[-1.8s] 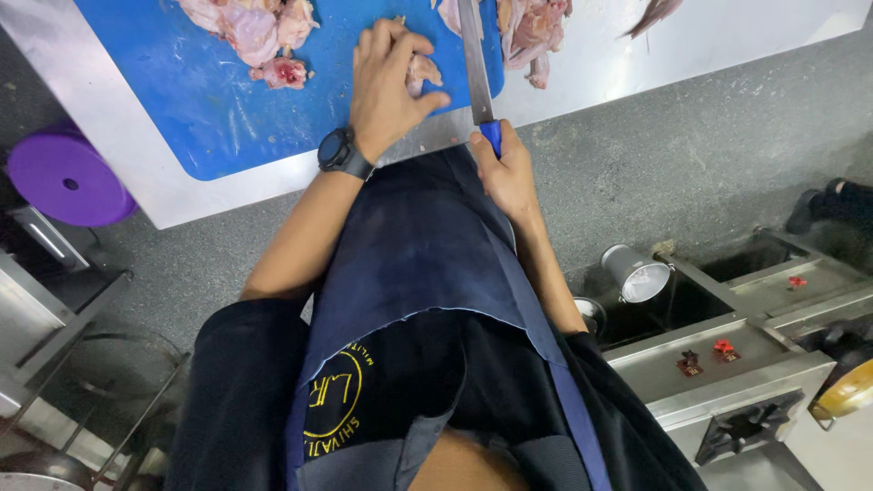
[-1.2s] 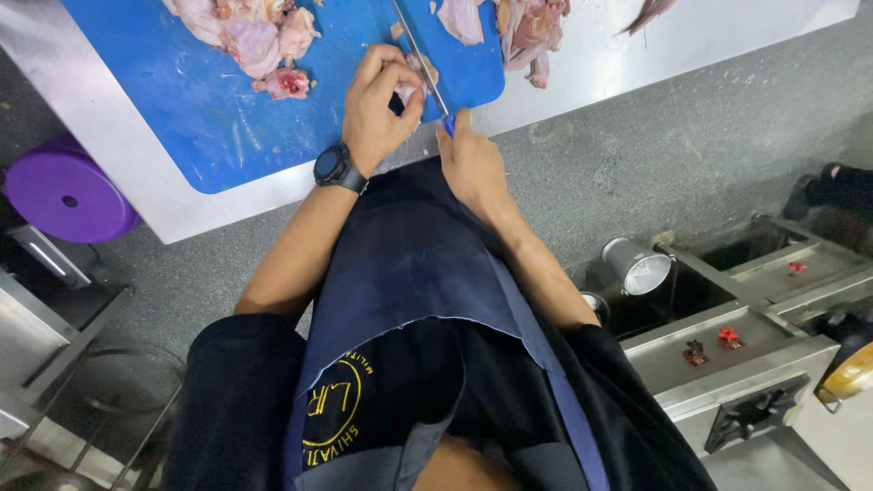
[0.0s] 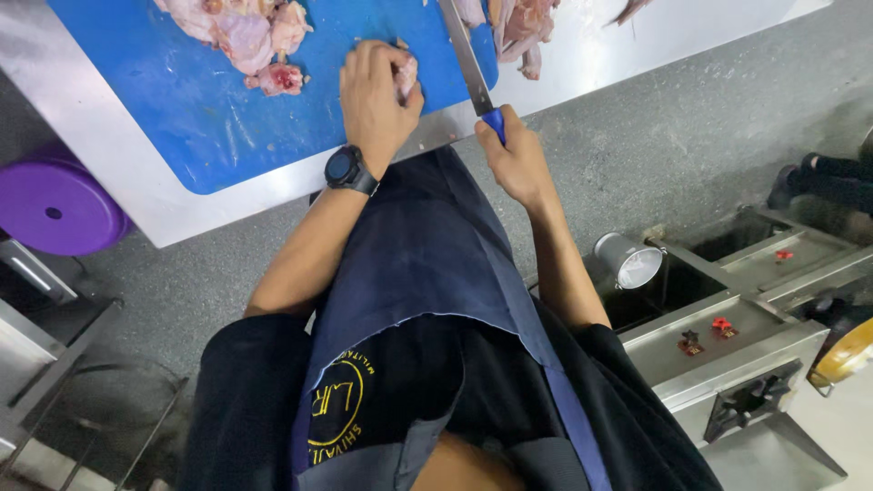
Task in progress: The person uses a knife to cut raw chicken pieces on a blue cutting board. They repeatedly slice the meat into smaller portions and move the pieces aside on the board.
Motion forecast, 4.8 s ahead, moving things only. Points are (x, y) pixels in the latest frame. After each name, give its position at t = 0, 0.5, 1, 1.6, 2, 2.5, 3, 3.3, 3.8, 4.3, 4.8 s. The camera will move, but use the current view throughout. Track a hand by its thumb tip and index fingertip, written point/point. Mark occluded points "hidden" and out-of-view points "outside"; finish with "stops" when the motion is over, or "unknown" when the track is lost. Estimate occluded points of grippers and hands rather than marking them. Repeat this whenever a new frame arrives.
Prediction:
blue-handled knife: (475, 82) (441, 93) (447, 125) (489, 60) (464, 92) (458, 104) (448, 114) (441, 111) (430, 103) (424, 97) (422, 116)
left hand: (410, 78)/(400, 56) (410, 88)/(403, 78) (415, 89)/(408, 84) (394, 93)/(391, 69) (395, 97)/(383, 74) (408, 89)/(399, 78) (411, 80)/(402, 65) (410, 72)/(395, 70) (402, 80)/(404, 79) (407, 81)/(405, 78) (408, 75)/(403, 75)
right hand: (486, 125)/(496, 131) (460, 146)/(475, 143) (453, 151)/(468, 138) (498, 103)/(507, 105) (475, 137)/(477, 142) (466, 146)/(468, 147) (461, 152)/(461, 162) (450, 143)/(450, 155) (437, 128)/(437, 138) (436, 132)/(440, 142) (428, 139)/(430, 144)

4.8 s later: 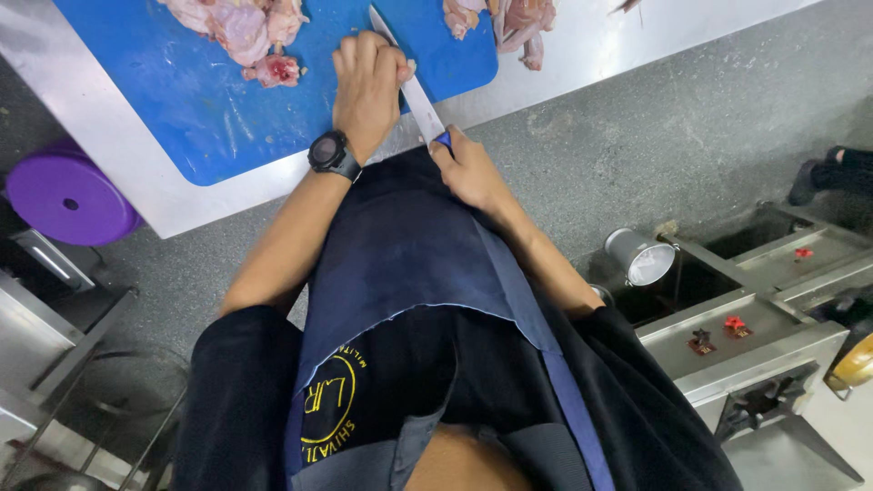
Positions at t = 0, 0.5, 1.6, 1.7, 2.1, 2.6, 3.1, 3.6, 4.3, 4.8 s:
blue-handled knife: (420, 106) (455, 91) (426, 106) (427, 113) (437, 100) (447, 93) (438, 104) (432, 98) (416, 74) (476, 68)
small raw chicken piece: (406, 68) (407, 69) (403, 81) (400, 77) (387, 51) (402, 54) (405, 61) (402, 58) (400, 61) hidden
left hand: (405, 65)/(401, 64) (412, 98)/(419, 86) (404, 79)/(394, 66) (402, 79)/(394, 67) (383, 62)/(380, 48) (404, 58)/(394, 44) (406, 61)/(396, 54) (402, 67)/(395, 57) (399, 68)/(394, 60) outside
right hand: (426, 130)/(429, 136) (459, 134)/(461, 146) (437, 137)/(456, 130) (438, 149)/(459, 136) (445, 144)/(453, 156) (452, 136)/(458, 146) (443, 145)/(451, 138) (438, 135)/(457, 125) (430, 118)/(448, 109) (475, 120)/(475, 124)

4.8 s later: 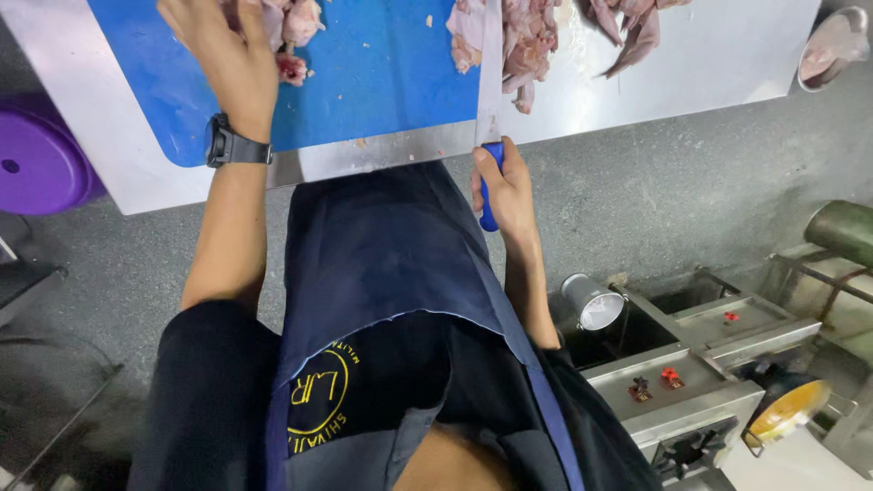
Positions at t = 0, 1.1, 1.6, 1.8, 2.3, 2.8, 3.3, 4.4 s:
blue-handled knife: (488, 109) (473, 115) (441, 106) (445, 130) (438, 138) (500, 67) (463, 143) (491, 119)
pale chicken wing with tip: (467, 33) (426, 98) (429, 98) (428, 93) (440, 78) hidden hidden hidden
left hand: outside (409, 107)/(406, 65) (413, 106)/(411, 93) (413, 101)/(411, 90) (413, 103)/(411, 97) (302, 39)/(292, 9) outside (426, 110)/(423, 91)
right hand: (481, 154)/(479, 158) (473, 152)/(475, 160) (443, 140)/(452, 146) (437, 154)/(450, 150) (443, 176)/(459, 173) (502, 121)/(517, 126) (466, 174)/(479, 173) (488, 161)/(492, 171)

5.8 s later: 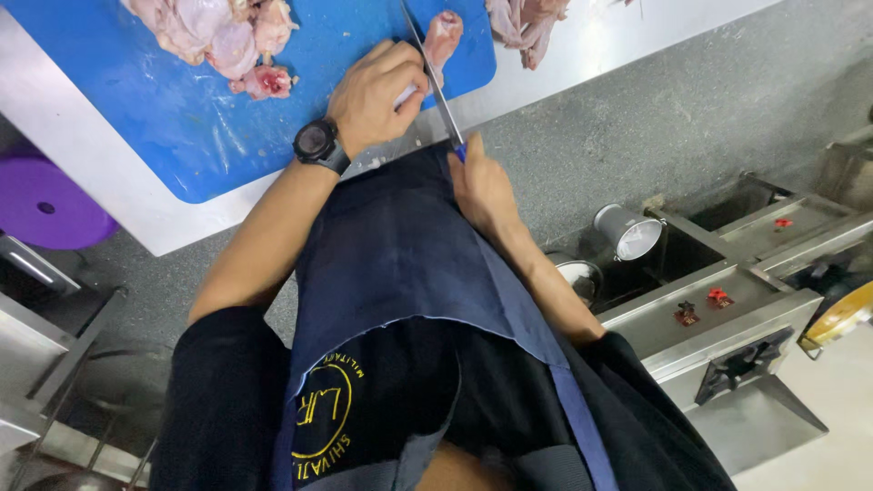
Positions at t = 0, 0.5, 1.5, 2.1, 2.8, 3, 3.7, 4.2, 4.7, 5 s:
blue-handled knife: (442, 104) (444, 70) (490, 117) (505, 101) (471, 102) (452, 98) (427, 62) (421, 105) (488, 51) (474, 75)
pink chicken drumette: (441, 38) (434, 29) (442, 28) (412, 49) (421, 69) (420, 73) (413, 57) (403, 89) (416, 64) (425, 48)
pale chicken wing section: (408, 93) (407, 74) hidden (264, 84) stops
left hand: (421, 89)/(418, 85) (422, 75)/(419, 71) (330, 45)/(326, 26) (403, 62)/(414, 24) (430, 86)/(416, 47) (421, 87)/(415, 60) (414, 76)/(412, 69) (396, 76)/(394, 74) (418, 71)/(417, 61) (434, 80)/(420, 30)
right hand: (446, 136)/(464, 125) (450, 109)/(468, 101) (496, 163)/(503, 169) (495, 154)/(498, 160) (480, 148)/(487, 144) (470, 150)/(483, 145) (451, 135)/(469, 125) (441, 143)/(456, 126) (485, 115)/(487, 126) (483, 128)/(488, 122)

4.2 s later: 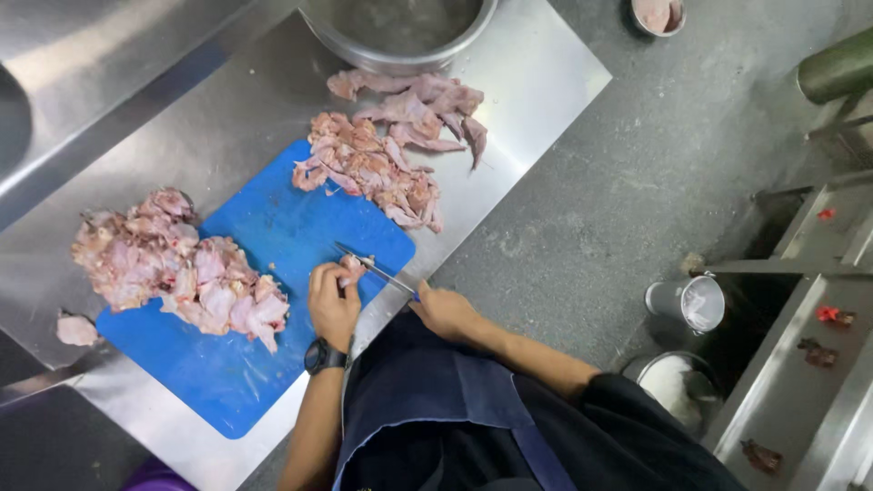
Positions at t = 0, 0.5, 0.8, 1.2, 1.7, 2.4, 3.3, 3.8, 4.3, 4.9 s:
blue-handled knife: (385, 274) (402, 223) (399, 240) (379, 246) (424, 240) (402, 253) (413, 244) (415, 243) (397, 250) (404, 252)
pink chicken drumette: (351, 270) (352, 252) (353, 242) (362, 253) (354, 252) (359, 255) (368, 252) (370, 248) (363, 244) (373, 243)
left hand: (348, 265)/(344, 264) (359, 255)/(355, 250) (370, 255)/(346, 234) (364, 258)/(358, 250) (357, 250)/(345, 243) (360, 260)/(353, 258) (373, 254)/(372, 247) (377, 242)/(375, 232) (368, 252)/(359, 251) (370, 250)/(368, 250)
right hand: (409, 292)/(417, 275) (420, 259)/(428, 265) (420, 268)/(426, 262) (393, 269)/(404, 257) (440, 270)/(449, 273) (422, 277)/(431, 269) (427, 271)/(435, 277) (427, 270)/(434, 276) (424, 279)/(435, 270) (417, 271)/(427, 257)

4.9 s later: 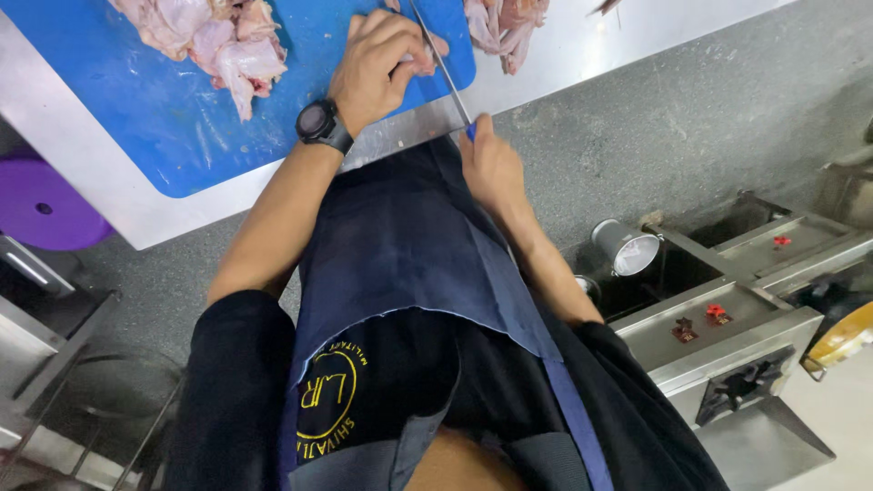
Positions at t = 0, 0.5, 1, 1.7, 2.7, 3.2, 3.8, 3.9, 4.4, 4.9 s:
blue-handled knife: (452, 87) (439, 64) (464, 101) (426, 72) (460, 84) (464, 92) (463, 88) (460, 88) (452, 91) (453, 91)
pink chicken drumette: (426, 55) (422, 45) (429, 63) (453, 50) (405, 22) (430, 67) (434, 55) (429, 53) stops
left hand: (421, 63)/(419, 62) (414, 63)/(414, 72) (412, 82)/(421, 65) (422, 100)/(417, 94) (409, 40)/(395, 14) (435, 59)/(424, 56) (440, 57)/(429, 57) (430, 58)/(425, 57) (436, 67)/(430, 51) (431, 59)/(422, 55)
right hand: (456, 120)/(474, 109) (449, 116)/(466, 108) (470, 139)/(474, 146) (441, 124)/(459, 113) (472, 133)/(472, 122) (472, 127)/(470, 137) (467, 127)/(466, 139) stops

